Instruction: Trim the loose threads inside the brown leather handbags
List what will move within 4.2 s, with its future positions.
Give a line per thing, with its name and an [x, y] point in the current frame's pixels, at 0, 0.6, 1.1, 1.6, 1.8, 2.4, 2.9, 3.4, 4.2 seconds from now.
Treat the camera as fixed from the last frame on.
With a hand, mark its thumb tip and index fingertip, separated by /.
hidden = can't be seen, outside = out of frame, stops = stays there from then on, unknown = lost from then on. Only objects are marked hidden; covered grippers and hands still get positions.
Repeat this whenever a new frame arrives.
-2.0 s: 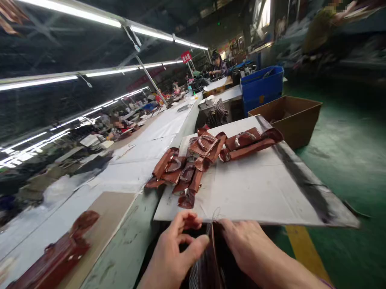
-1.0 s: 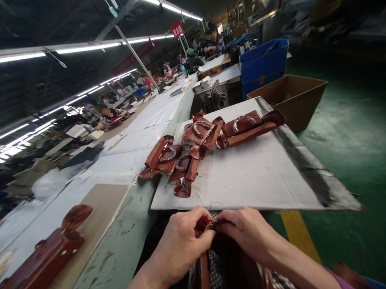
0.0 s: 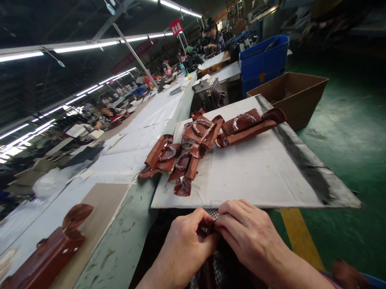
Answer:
left hand: [213, 232]/[218, 232] [209, 232]/[217, 235] [214, 230]/[219, 226] [206, 223]/[213, 219] [205, 222]/[214, 217] [207, 227]/[214, 220] [206, 221]/[211, 227] [207, 223]/[214, 233] [207, 223]/[212, 210]
right hand: [221, 223]/[217, 231] [222, 220]/[219, 232] [227, 225]/[223, 230] [225, 224]/[227, 218] [224, 225]/[225, 221] [225, 228]/[226, 225] [224, 227]/[224, 225] [224, 226]/[222, 222] [225, 222]/[225, 221]

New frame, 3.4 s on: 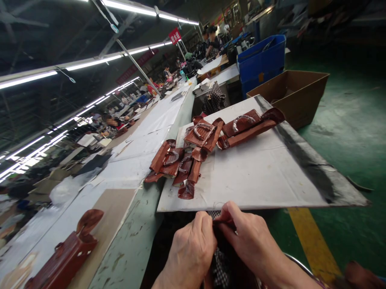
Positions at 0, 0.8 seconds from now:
left hand: [207, 223]/[214, 232] [207, 223]/[212, 211]

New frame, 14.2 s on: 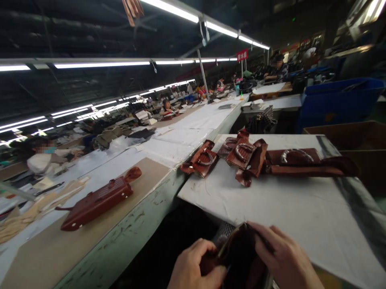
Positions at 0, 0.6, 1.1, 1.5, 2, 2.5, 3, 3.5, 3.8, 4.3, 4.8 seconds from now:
brown leather handbag: [236, 258] [237, 283] [242, 279] [249, 273] [254, 275] [249, 283] [247, 288] outside outside [250, 286] [251, 281]
left hand: [220, 268]/[221, 264] [221, 266]/[225, 265] [221, 256]/[227, 258] [226, 254]/[231, 258] [228, 260]/[235, 265] [228, 259]/[234, 265] [231, 274]/[233, 266] [226, 271]/[229, 267] [227, 270]/[230, 267] [231, 269]/[233, 271] [236, 244]/[239, 258]
right hand: [257, 237]/[245, 225] [261, 236]/[248, 226] [261, 237]/[247, 228] [262, 237]/[249, 224] [257, 244]/[246, 231] [245, 236]/[246, 240] [245, 234]/[246, 239] [257, 255]/[258, 263] [254, 250]/[255, 256] [249, 237]/[248, 242] [249, 241]/[250, 242]

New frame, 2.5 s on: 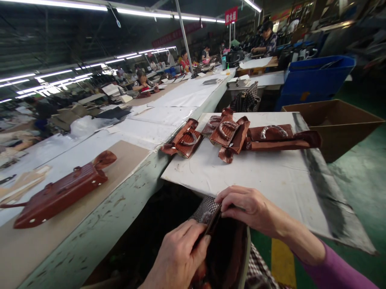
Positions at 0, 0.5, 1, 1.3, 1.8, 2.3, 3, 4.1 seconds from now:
brown leather handbag: [224, 253] [222, 258] [217, 262] [218, 261] [225, 255] [226, 250] [229, 237] [232, 238]
left hand: [206, 235]/[211, 239] [208, 247]/[210, 239] [203, 245]/[207, 241] [204, 244]/[208, 241] [208, 243]/[210, 244] [214, 220]/[216, 231] [225, 212]/[232, 208] [224, 202]/[224, 214]
right hand: [222, 212]/[223, 216] [223, 210]/[224, 215] [233, 227]/[233, 235] [230, 223]/[231, 229] [226, 212]/[225, 218] [226, 216]/[227, 217] [231, 215]/[224, 203] [235, 218]/[223, 200]

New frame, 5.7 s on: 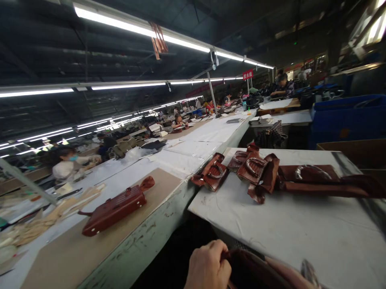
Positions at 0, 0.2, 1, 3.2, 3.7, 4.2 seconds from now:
brown leather handbag: [253, 271] outside outside hidden hidden outside
left hand: [219, 264]/[230, 261] [227, 260]/[235, 265] [265, 256]/[269, 252] unknown

